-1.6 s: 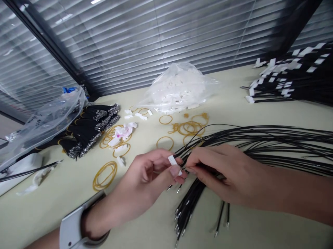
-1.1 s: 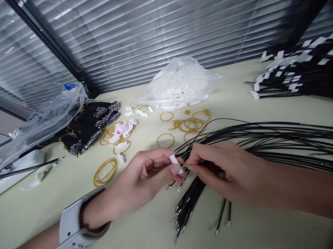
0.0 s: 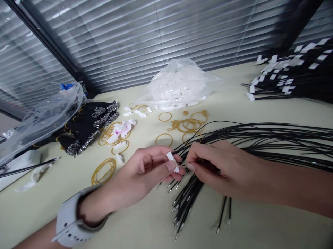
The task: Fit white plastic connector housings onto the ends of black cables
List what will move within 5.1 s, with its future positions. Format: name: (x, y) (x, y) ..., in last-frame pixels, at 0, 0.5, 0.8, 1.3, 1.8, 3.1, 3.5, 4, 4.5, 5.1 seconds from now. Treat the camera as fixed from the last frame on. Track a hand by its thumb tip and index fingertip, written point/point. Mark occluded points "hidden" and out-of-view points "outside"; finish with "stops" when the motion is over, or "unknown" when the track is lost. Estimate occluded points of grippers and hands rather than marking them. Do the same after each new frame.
white plastic connector housing: (172, 162) (174, 162) (173, 161) (175, 163) (164, 148) (162, 146) (163, 148) (164, 148) (165, 150) (169, 155)
bundle of black metal-tipped cables: (250, 145) (252, 145) (252, 145) (253, 145) (249, 139) (245, 141) (244, 141) (245, 141) (246, 141) (248, 142)
left hand: (178, 164)/(182, 168) (178, 165)/(182, 163) (178, 164)/(183, 159) (183, 170)/(184, 170) (171, 153)/(171, 156) (170, 150)/(171, 147) (171, 152)/(172, 147) (172, 152)/(172, 151) (172, 153)/(173, 154) (177, 160)/(176, 163)
right hand: (193, 164)/(193, 168) (191, 162)/(192, 167) (194, 164)/(196, 169) (191, 168)/(193, 173) (191, 184)/(191, 181) (190, 146)/(191, 151) (192, 150)/(193, 157) (198, 150)/(198, 157) (196, 152)/(195, 157) (192, 155)/(194, 163)

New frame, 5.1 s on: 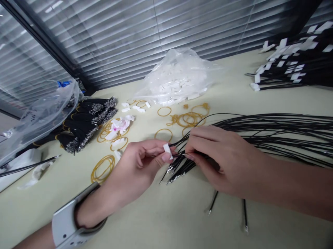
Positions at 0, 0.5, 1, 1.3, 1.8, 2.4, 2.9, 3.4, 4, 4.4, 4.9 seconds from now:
white plastic connector housing: (168, 151) (166, 150) (164, 147) (152, 133) outside (135, 98) (154, 135) (157, 143) (159, 148) (160, 150) (160, 151)
small bunch of black cables: (208, 116) (204, 120) (204, 118) (199, 113) (178, 46) (199, 122) (206, 125) (219, 114) (214, 115) (214, 114) (220, 113)
bundle of black metal-tipped cables: (252, 135) (249, 135) (254, 137) (266, 136) (311, 143) (311, 143) (268, 138) (262, 135) (247, 135) (249, 136) (253, 135)
left hand: (176, 156)/(176, 158) (174, 155)/(176, 156) (175, 151)/(173, 153) (164, 137)/(161, 138) unknown
right hand: (192, 150)/(195, 158) (182, 153)/(183, 158) (184, 150)/(185, 156) (189, 166)/(177, 163) (209, 89)/(215, 101) (253, 67)/(242, 66) (193, 164)/(182, 164) (184, 136)/(180, 142) (188, 143)/(192, 151) (188, 145)/(190, 153) (189, 144)/(190, 150)

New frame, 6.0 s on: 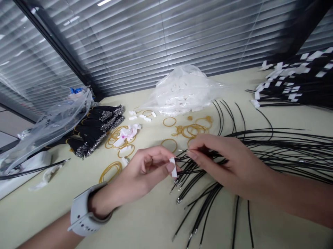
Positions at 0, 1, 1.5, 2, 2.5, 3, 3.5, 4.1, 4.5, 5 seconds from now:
small bunch of black cables: (221, 130) (224, 133) (219, 133) (217, 133) (218, 134) (223, 117) (220, 130) stops
bundle of black metal-tipped cables: (258, 152) (255, 151) (254, 150) (256, 150) (260, 150) (278, 149) (267, 152) (264, 150) (269, 151) (273, 150)
left hand: (177, 165)/(178, 165) (177, 166)/(178, 166) (177, 170)/(178, 170) (179, 170)/(178, 172) (179, 170)/(179, 172) (177, 160)/(177, 161) (178, 162)/(178, 163) (178, 162)/(178, 164) stops
right hand: (193, 153)/(194, 161) (192, 164)/(193, 173) (192, 164)/(195, 173) (191, 165)/(194, 174) (189, 169)/(192, 173) (197, 150)/(185, 154) (196, 157)/(173, 153) (196, 155)/(182, 153) (200, 160)/(178, 161) (201, 172)/(186, 179)

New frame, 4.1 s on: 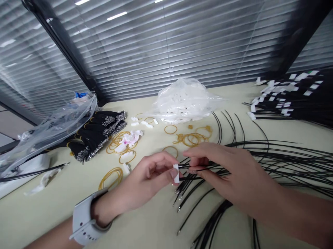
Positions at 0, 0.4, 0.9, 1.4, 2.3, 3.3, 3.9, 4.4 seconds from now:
white plastic connector housing: (176, 173) (176, 173) (176, 174) (178, 179) (171, 163) (166, 159) (169, 161) (169, 162)
small bunch of black cables: (220, 138) (221, 139) (222, 139) (227, 140) (184, 155) (211, 140) (212, 138) (210, 142)
bundle of black metal-tipped cables: (263, 160) (269, 163) (273, 164) (276, 164) (285, 161) (253, 162) (247, 159) (244, 159)
left hand: (181, 169)/(180, 171) (179, 171)/(179, 173) (181, 172)/(180, 173) (181, 177)/(181, 180) (176, 160)/(175, 161) (168, 157)/(169, 157) (173, 163)/(171, 158) (174, 163)/(173, 158)
right hand: (198, 162)/(185, 160) (202, 167)/(181, 168) (203, 179)/(189, 186) (200, 172)/(186, 182) (199, 152)/(190, 152) (193, 165)/(190, 168) (193, 160)/(193, 165) (194, 164)/(194, 169)

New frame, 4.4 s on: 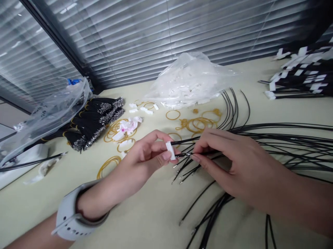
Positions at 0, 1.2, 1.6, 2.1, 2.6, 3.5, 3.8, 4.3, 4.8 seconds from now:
small bunch of black cables: (221, 125) (226, 125) (225, 126) (227, 121) (231, 118) (225, 119) (225, 119) (224, 124) (224, 124)
bundle of black metal-tipped cables: (265, 145) (272, 146) (271, 146) (281, 146) (285, 142) (282, 144) (282, 144) stops
left hand: (176, 152)/(175, 146) (180, 156)/(177, 153) (182, 157)/(178, 152) (182, 157)/(179, 153) (179, 156)/(177, 152) (179, 155)/(175, 151) (180, 156)/(176, 152) stops
right hand: (200, 152)/(200, 158) (202, 157)/(203, 165) (201, 159)/(200, 167) (196, 155)/(197, 162) (199, 148)/(196, 155) (194, 150)/(191, 155) (195, 149)/(190, 153) (197, 145)/(199, 155) (199, 155)/(191, 156)

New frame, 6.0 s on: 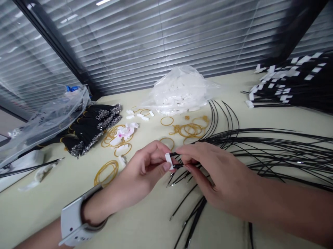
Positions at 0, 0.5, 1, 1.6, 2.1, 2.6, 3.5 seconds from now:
white plastic connector housing: (169, 161) (169, 161) (168, 156) stops
small bunch of black cables: (211, 133) (212, 131) (210, 130) (206, 130) stops
bundle of black metal-tipped cables: (258, 150) (257, 149) (257, 142) (247, 142) (242, 141) (248, 141) (253, 141)
left hand: (175, 163)/(173, 161) (176, 163)/(173, 161) (173, 157)/(170, 153) (171, 156)/(169, 152) (171, 156)/(169, 151) (172, 157)/(169, 153) (172, 157)/(167, 153)
right hand: (196, 166)/(173, 153) (192, 163)/(178, 166) (202, 168)/(200, 171) (196, 174)/(183, 169) (209, 159)/(193, 164) (199, 159)/(193, 163) (192, 166)/(182, 166)

